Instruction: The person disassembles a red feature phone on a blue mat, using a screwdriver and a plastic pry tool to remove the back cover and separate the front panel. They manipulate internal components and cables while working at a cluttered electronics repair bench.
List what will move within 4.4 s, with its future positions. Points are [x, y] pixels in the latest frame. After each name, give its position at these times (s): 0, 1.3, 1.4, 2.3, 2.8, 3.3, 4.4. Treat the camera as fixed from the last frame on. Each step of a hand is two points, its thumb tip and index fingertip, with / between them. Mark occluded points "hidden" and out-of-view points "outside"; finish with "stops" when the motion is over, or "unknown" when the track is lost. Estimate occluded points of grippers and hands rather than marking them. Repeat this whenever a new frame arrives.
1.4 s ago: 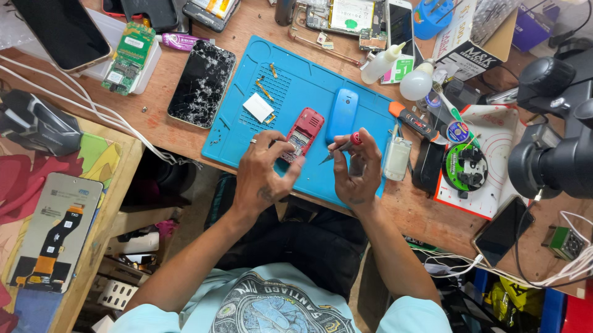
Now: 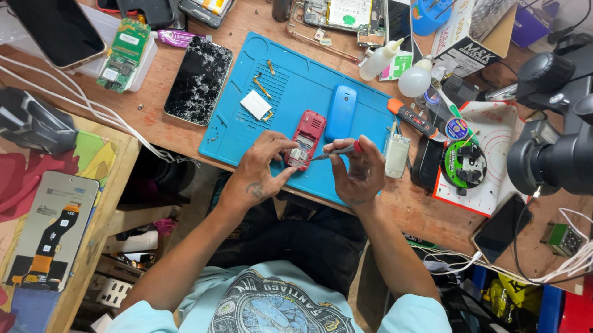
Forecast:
red-capped precision screwdriver: [340, 151] [300, 155] [301, 156] [299, 152] [298, 155] [301, 155] [306, 150]
right hand: [331, 157]/[360, 138] [290, 166]/[301, 151] [288, 164]/[305, 147] [291, 163]/[302, 142] [292, 165]/[297, 153] [297, 170]/[306, 151] [302, 155]/[312, 137]

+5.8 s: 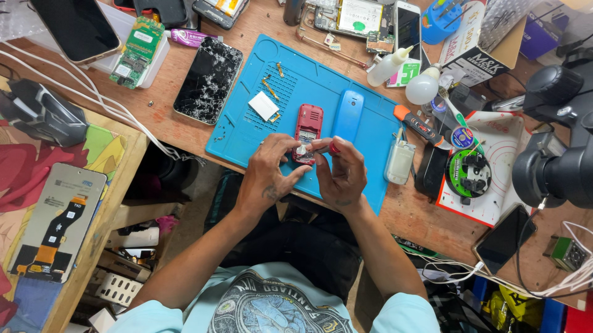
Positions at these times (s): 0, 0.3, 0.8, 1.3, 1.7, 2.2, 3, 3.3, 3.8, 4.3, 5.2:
red feature phone: [307, 133] [307, 134] [307, 134] [307, 134] [307, 134] [308, 133] [308, 133] [308, 133] [306, 138] [307, 149] [308, 154]
red-capped precision screwdriver: [322, 150] [329, 148] [340, 143] [340, 141] [330, 150] [330, 152] [328, 158] [334, 154] [344, 149] [349, 147] [340, 150]
left hand: [309, 170]/[299, 144] [301, 162]/[297, 154] [238, 135]/[241, 128] [282, 151]/[283, 135] [309, 169]/[306, 153] [310, 169]/[306, 155] [311, 168]/[307, 155] [310, 166]/[306, 155] [312, 168]/[293, 136] [300, 171]/[294, 133] [298, 173]/[296, 135]
right hand: [316, 159]/[336, 139] [323, 155]/[347, 134] [337, 149]/[366, 130] [332, 145]/[358, 126] [326, 149]/[346, 133] [329, 151]/[349, 134] [334, 158]/[346, 144] [337, 154]/[356, 139] [343, 153]/[368, 137] [347, 149]/[373, 134] [339, 155]/[363, 145]

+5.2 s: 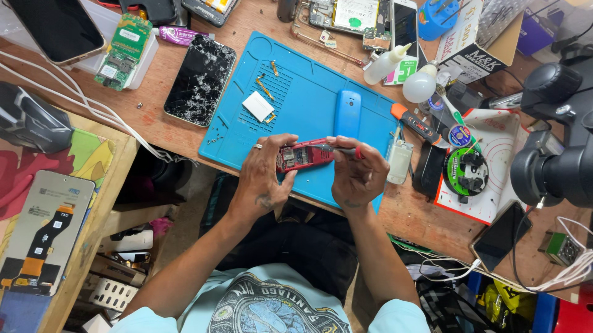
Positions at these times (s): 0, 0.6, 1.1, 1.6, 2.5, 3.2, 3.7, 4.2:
red-capped precision screwdriver: [337, 150] [310, 140] [309, 137] stops
right hand: [336, 155]/[361, 145] [307, 146]/[320, 130] [307, 152]/[319, 122] [313, 135]/[319, 114] [316, 136]/[326, 113] [316, 138]/[330, 117] [312, 141]/[324, 120] [312, 139]/[320, 120]

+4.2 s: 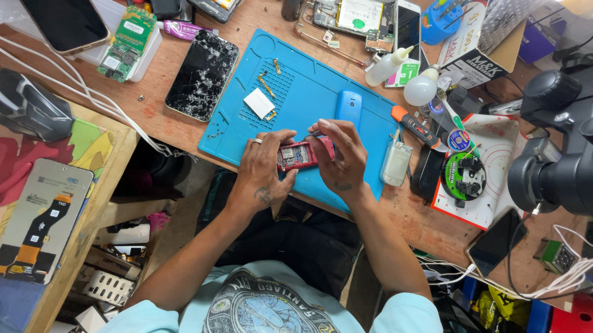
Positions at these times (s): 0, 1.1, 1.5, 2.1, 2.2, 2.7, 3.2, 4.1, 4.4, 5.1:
red-capped precision screwdriver: [313, 133] [346, 127] [345, 126] [338, 127] [342, 128] [344, 125] [346, 126] [358, 123] [356, 125] [343, 136]
left hand: [294, 173]/[291, 132] [302, 171]/[293, 136] [302, 172]/[293, 137] [301, 170]/[293, 136] [301, 171]/[293, 137] [300, 169]/[292, 138] [301, 169]/[293, 137] [299, 168]/[292, 135] [304, 173]/[292, 137] [301, 163]/[290, 136]
right hand: [311, 138]/[321, 119] [344, 125]/[359, 106] [342, 126]/[356, 107] [336, 133]/[345, 111] [331, 134]/[347, 113] [342, 130]/[353, 108] [337, 125]/[355, 106] [358, 124]/[383, 105] [352, 124]/[372, 105] [344, 138]/[361, 120]

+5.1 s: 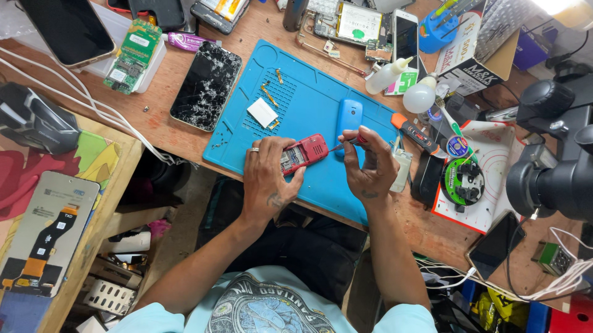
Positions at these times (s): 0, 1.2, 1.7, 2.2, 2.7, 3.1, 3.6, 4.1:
red feature phone: [301, 154] [301, 154] [300, 154] [299, 154] [299, 154] [300, 154] [314, 142] [305, 151]
red-capped precision screwdriver: [345, 143] [347, 145] [346, 147] [348, 146] [357, 141] [363, 142] [345, 159] [347, 156]
left hand: [303, 170]/[292, 143] [302, 169]/[291, 142] [302, 169]/[291, 143] [300, 169]/[290, 143] [300, 169]/[290, 144] [302, 171]/[293, 137] [314, 152]/[306, 144] [298, 149]/[303, 148]
right hand: [345, 144]/[362, 128] [345, 154]/[361, 135] [339, 149]/[359, 135] [335, 153]/[358, 138] [351, 146]/[376, 127] [357, 145]/[387, 127] [336, 155]/[338, 123] [327, 154]/[341, 124]

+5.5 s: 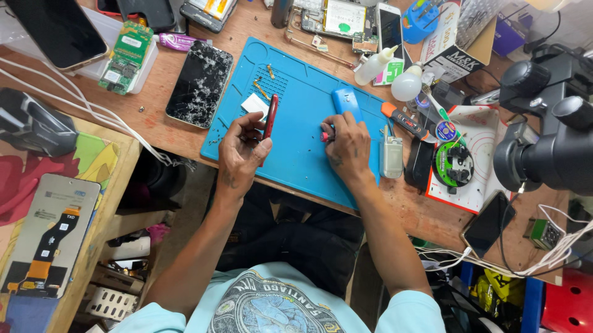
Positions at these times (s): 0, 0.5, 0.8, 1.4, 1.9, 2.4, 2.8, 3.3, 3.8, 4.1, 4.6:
red feature phone: [269, 125] [268, 124] [268, 124] [268, 125] [260, 125] [167, 109] [179, 110] [290, 121] [307, 126] [308, 133] [309, 136]
red-capped precision screwdriver: [326, 137] [333, 136] [329, 136] [324, 152] [317, 168] [248, 148] [254, 131] [334, 135] [343, 128] [332, 132] [336, 133]
left hand: [274, 137]/[265, 109] [273, 136]/[264, 111] [273, 136]/[265, 109] [274, 136]/[265, 111] [262, 133]/[260, 110] [164, 124]/[157, 97] [175, 123]/[172, 98] [279, 117]/[293, 102] [299, 139]/[304, 110] [299, 149]/[303, 114] [297, 153]/[305, 126]
right hand: [324, 124]/[327, 123] [327, 128]/[327, 124] [325, 126]/[326, 125] [320, 141]/[324, 140] [315, 153]/[318, 149] [250, 148]/[243, 134] [260, 133]/[235, 120] [305, 139]/[304, 125] [318, 134]/[311, 118] [314, 145]/[309, 123] [316, 146]/[315, 130]

